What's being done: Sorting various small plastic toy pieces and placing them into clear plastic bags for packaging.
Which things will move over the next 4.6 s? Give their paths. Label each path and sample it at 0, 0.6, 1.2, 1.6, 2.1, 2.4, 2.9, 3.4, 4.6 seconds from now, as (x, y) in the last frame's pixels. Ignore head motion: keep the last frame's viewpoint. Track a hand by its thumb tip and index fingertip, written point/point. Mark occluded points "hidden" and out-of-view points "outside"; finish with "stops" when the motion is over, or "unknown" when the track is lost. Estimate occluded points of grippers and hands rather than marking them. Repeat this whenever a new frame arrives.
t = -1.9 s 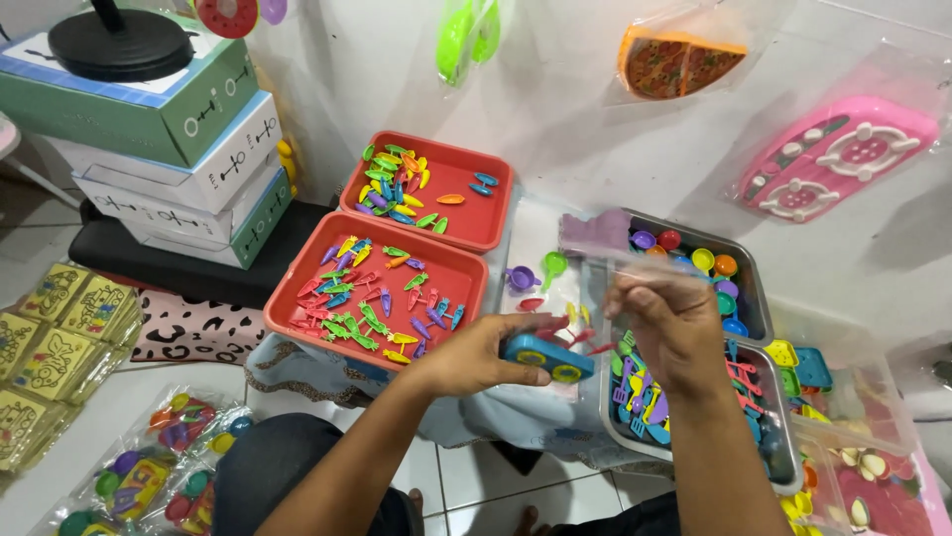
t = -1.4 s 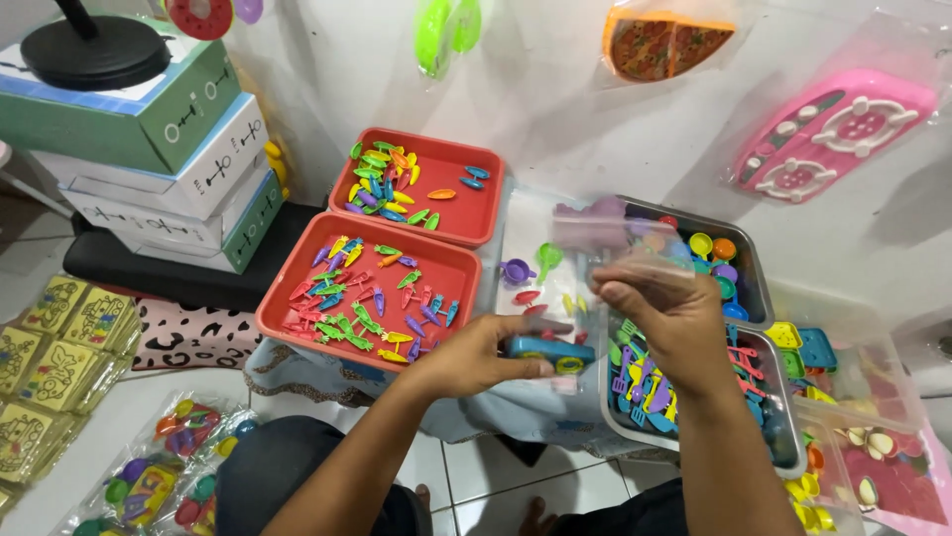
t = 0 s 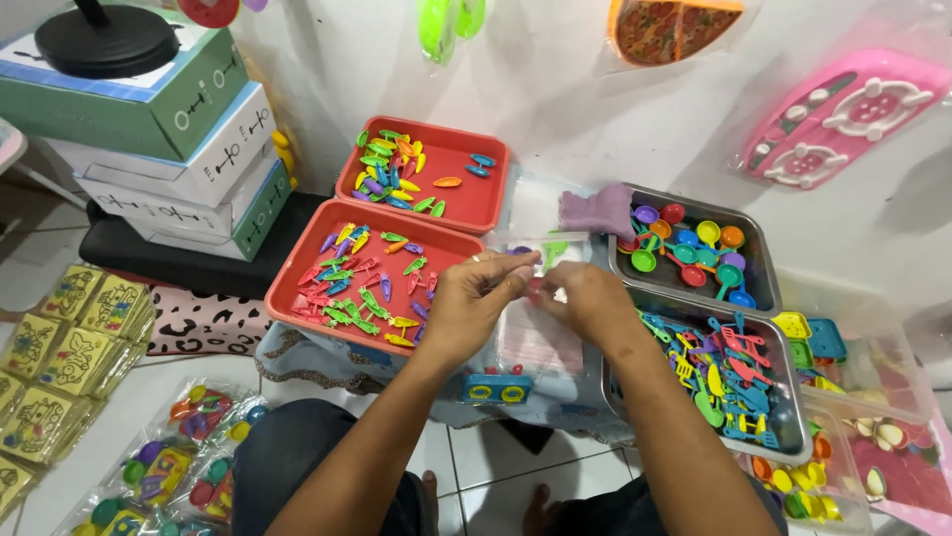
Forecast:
clear zip bag: (513, 328) (519, 324) (525, 325) (528, 330) (538, 335) (537, 334) (543, 323) (563, 309) (578, 297)
blue toy stove: (497, 389) (499, 393) (502, 393) (507, 394) (516, 396) (515, 395) (524, 390) (539, 381) (554, 375)
joined pair of red toy pieces: hidden (545, 289) (643, 212) (590, 272) (565, 285) (556, 287) (551, 270) (559, 291) (561, 301)
left hand: (527, 275)/(534, 255) (532, 279)/(539, 270) (536, 289)/(536, 264) (551, 311)/(549, 286) (557, 318)/(552, 289) (560, 305)/(557, 285) (556, 299)/(550, 263) (564, 333)/(570, 317) (559, 371)/(579, 332)
right hand: (544, 299)/(544, 292) (549, 301)/(533, 278) (658, 229)/(669, 214) (605, 285)/(616, 264) (579, 291)/(590, 273) (571, 292)/(571, 282) (568, 294)/(569, 272) (578, 298)/(578, 245) (577, 294)/(573, 279)

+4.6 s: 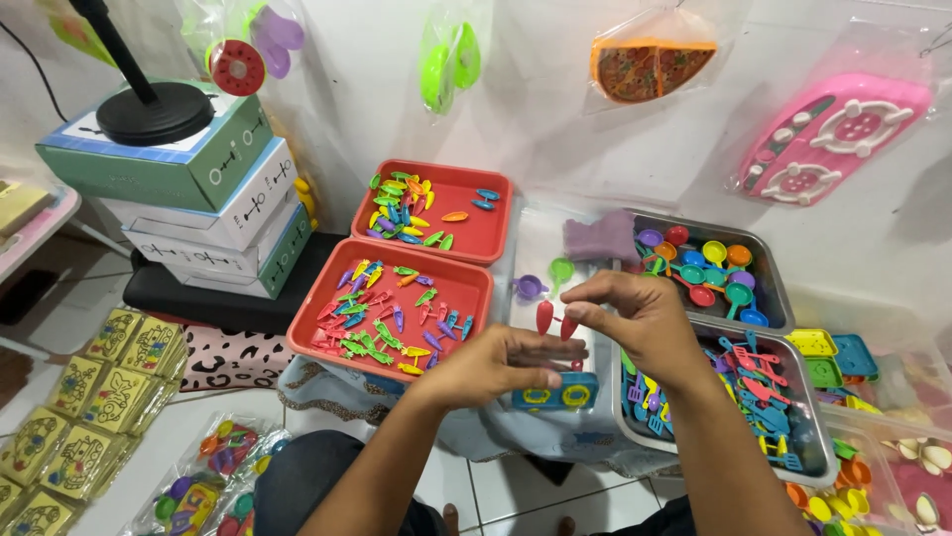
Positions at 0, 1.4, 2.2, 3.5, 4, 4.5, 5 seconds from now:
clear zip bag: (573, 316) (579, 280) (595, 280) (597, 270) (592, 289) (558, 325) (553, 311)
blue toy stove: (555, 392) (552, 375) (552, 372) (561, 351) (562, 342) (553, 372) (547, 361)
joined pair of red toy pieces: (556, 320) (555, 331) (556, 339) (547, 336) (540, 335) (535, 373) (533, 369)
left hand: (558, 387)/(577, 349) (547, 387)/(563, 345) (547, 382)/(562, 348) (549, 366)/(563, 332) (555, 370)/(563, 331) (528, 330)/(527, 266) (545, 304)/(544, 280)
right hand: (570, 312)/(566, 299) (567, 323)/(562, 306) (567, 326)/(565, 315) (569, 312)/(564, 290) (562, 330)/(557, 299) (564, 336)/(551, 330) (610, 306)/(607, 296)

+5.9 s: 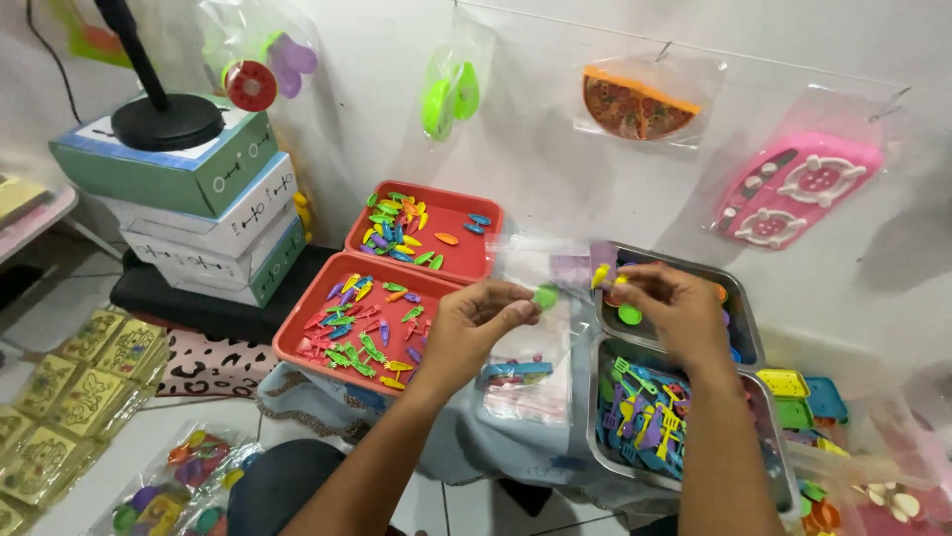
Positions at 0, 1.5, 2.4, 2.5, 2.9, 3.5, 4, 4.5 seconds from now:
clear zip bag: (528, 313) (535, 349) (523, 351) (522, 352) (525, 351) (552, 330) (565, 323) (555, 315)
blue toy stove: (518, 371) (509, 391) (502, 392) (500, 392) (496, 403) (522, 383) (536, 377) (530, 381)
joined pair of red toy pieces: (504, 381) hidden hidden hidden (476, 411) (500, 389) (508, 382) (503, 381)
joined pair of yellow toy pieces: (608, 277) (581, 320) (568, 323) (563, 327) (572, 314) (568, 341) stops
left hand: (532, 308)/(533, 293) (554, 350)/(555, 334) (538, 328)/(544, 317) (540, 333)/(545, 318) (533, 327)/(540, 310) (538, 361)/(545, 349) (544, 379)/(550, 343) (540, 365)/(545, 345)
right hand: (612, 291)/(616, 271) (602, 334)/(602, 319) (590, 332)/(587, 326) (581, 336)/(579, 328) (567, 333)/(570, 313) (593, 315)/(595, 278) (567, 324)/(568, 311) (572, 315)/(565, 306)

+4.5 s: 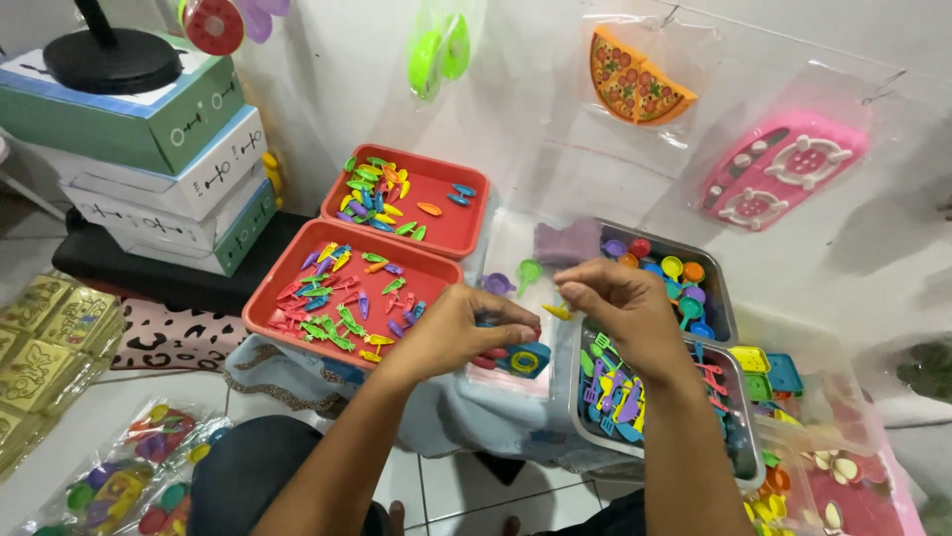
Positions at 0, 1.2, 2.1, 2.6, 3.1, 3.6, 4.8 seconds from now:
clear zip bag: (547, 290) (536, 283) (549, 289) (554, 284) (543, 280) (537, 276) (496, 299)
blue toy stove: (518, 357) (513, 327) (530, 325) (531, 324) (526, 313) (527, 315) (477, 348)
joined pair of red toy pieces: (489, 357) hidden (510, 328) (509, 322) (508, 315) (510, 318) (463, 358)
joined pair of yellow toy pieces: (558, 311) (531, 311) (544, 313) (545, 317) (540, 312) (550, 313) (492, 347)
left hand: (529, 342)/(535, 321) (517, 343)/(517, 303) (517, 358)/(526, 310) (519, 354)/(525, 302) (515, 348)/(520, 298) (520, 349)/(521, 296) (515, 274)/(515, 260)
right hand: (565, 290)/(558, 281) (550, 303)/(550, 300) (602, 269)/(594, 263) (571, 294)/(565, 281) (551, 299)/(543, 272) (585, 278)/(568, 261) (532, 250)/(527, 253)

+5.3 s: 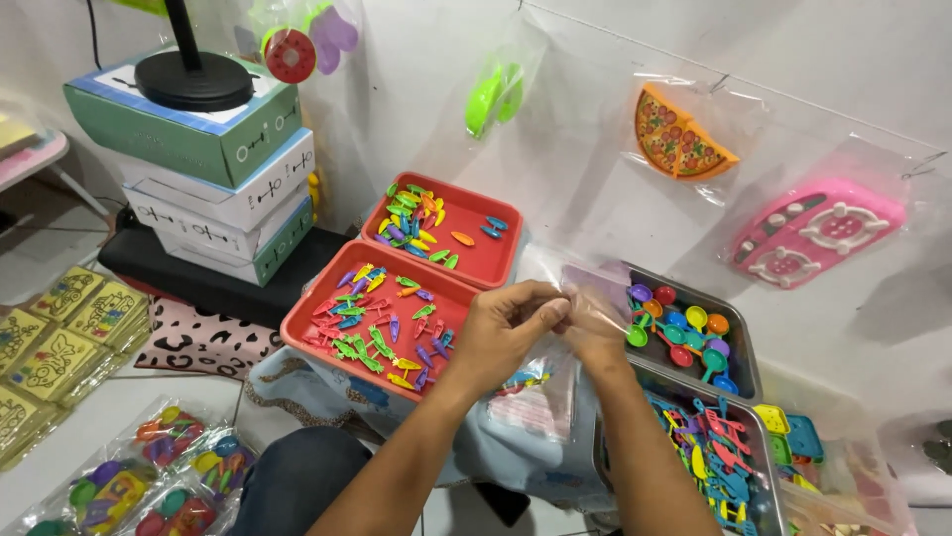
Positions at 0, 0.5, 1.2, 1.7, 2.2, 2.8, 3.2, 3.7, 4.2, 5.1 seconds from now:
clear zip bag: (550, 331) (562, 331) (553, 362) (551, 363) (544, 367) (554, 364) (556, 341) (587, 338) (578, 336) (545, 310)
blue toy stove: (521, 381) (523, 395) (527, 415) (527, 416) (522, 418) (528, 409) (530, 394) (562, 390) (563, 398) (531, 357)
joined pair of red toy pieces: hidden hidden (508, 419) (508, 420) (504, 423) (511, 416) (513, 402) (543, 395) (539, 400) hidden
joined pair of yellow toy pieces: (533, 383) (534, 398) (536, 419) (536, 422) (537, 420) (538, 417) (541, 402) (576, 398) (577, 400) (537, 362)
purple toy pot: hidden (711, 270) (615, 316) (606, 318) (604, 319) (579, 331) (565, 314) (560, 329) (552, 355) (510, 324)
left hand: (567, 308)/(573, 298) (582, 333)/(590, 315) (584, 334)/(589, 319) (586, 342)/(583, 312) (582, 341)/(578, 311) (589, 355)/(597, 315) (578, 328)/(574, 282) (583, 372)/(587, 309) (570, 378)/(579, 347) (541, 354)/(544, 315)
right hand: (555, 321)/(560, 309) (738, 273)/(751, 256) (627, 328)/(640, 306) (618, 331)/(629, 313) (619, 328)/(629, 308) (598, 349)/(598, 331) (608, 321)/(610, 304) (640, 302)/(645, 295) (725, 286)/(710, 236) (565, 327)/(567, 323)

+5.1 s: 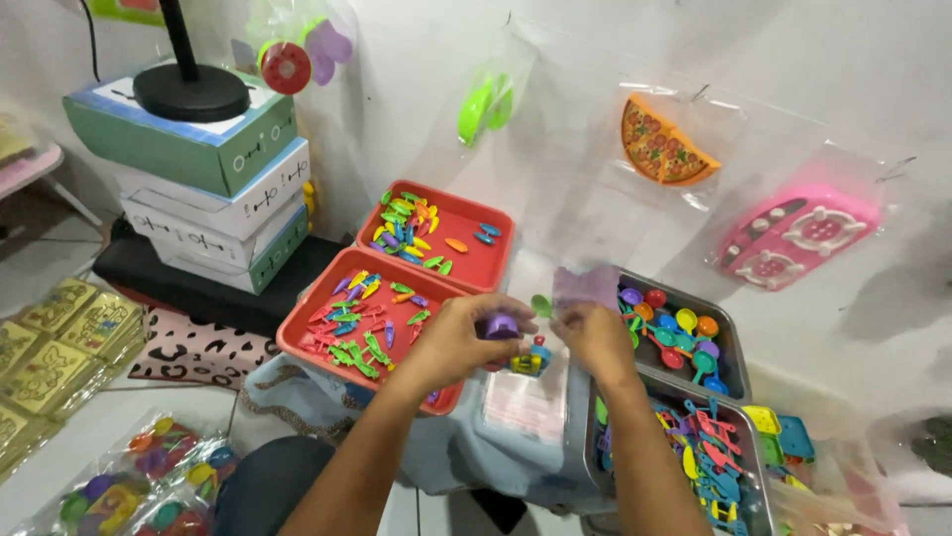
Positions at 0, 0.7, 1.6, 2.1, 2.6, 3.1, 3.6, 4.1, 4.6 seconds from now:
clear zip bag: (535, 313) (575, 340) (583, 353) (589, 353) (573, 319) (570, 311) (566, 305) (557, 348) (561, 348)
blue toy stove: (522, 359) (551, 389) (552, 401) (552, 404) (560, 388) (554, 375) (554, 376) (543, 378) (547, 369)
joined pair of red toy pieces: hidden hidden hidden hidden (535, 388) (531, 377) (539, 382) (527, 378) (531, 369)
joined pair of yellow toy pieces: (528, 363) (557, 391) hidden hidden (572, 389) (566, 380) (571, 384) (560, 388) hidden
purple toy pot: (501, 326) (535, 362) (540, 371) (544, 374) (538, 342) (535, 335) (542, 363) (534, 357) (537, 352)
green toy frying pan: (541, 305) (762, 292) (723, 309) (683, 337) (591, 357) (576, 354) (578, 365) stops
left hand: (532, 355)/(535, 318) (547, 389)/(557, 356) (553, 400)/(565, 367) (556, 401)/(568, 370) (571, 370)/(569, 333) (559, 344)/(561, 322) (553, 331)/(565, 318) (546, 322)/(540, 315) (553, 318)/(534, 319)
right hand: (557, 332)/(560, 327) (792, 328)/(803, 309) (747, 323)/(768, 310) (695, 334)/(698, 313) (650, 312)/(662, 263) (577, 347)/(576, 319) (607, 333)/(601, 324) (595, 346)/(611, 322) (591, 353)/(600, 342)

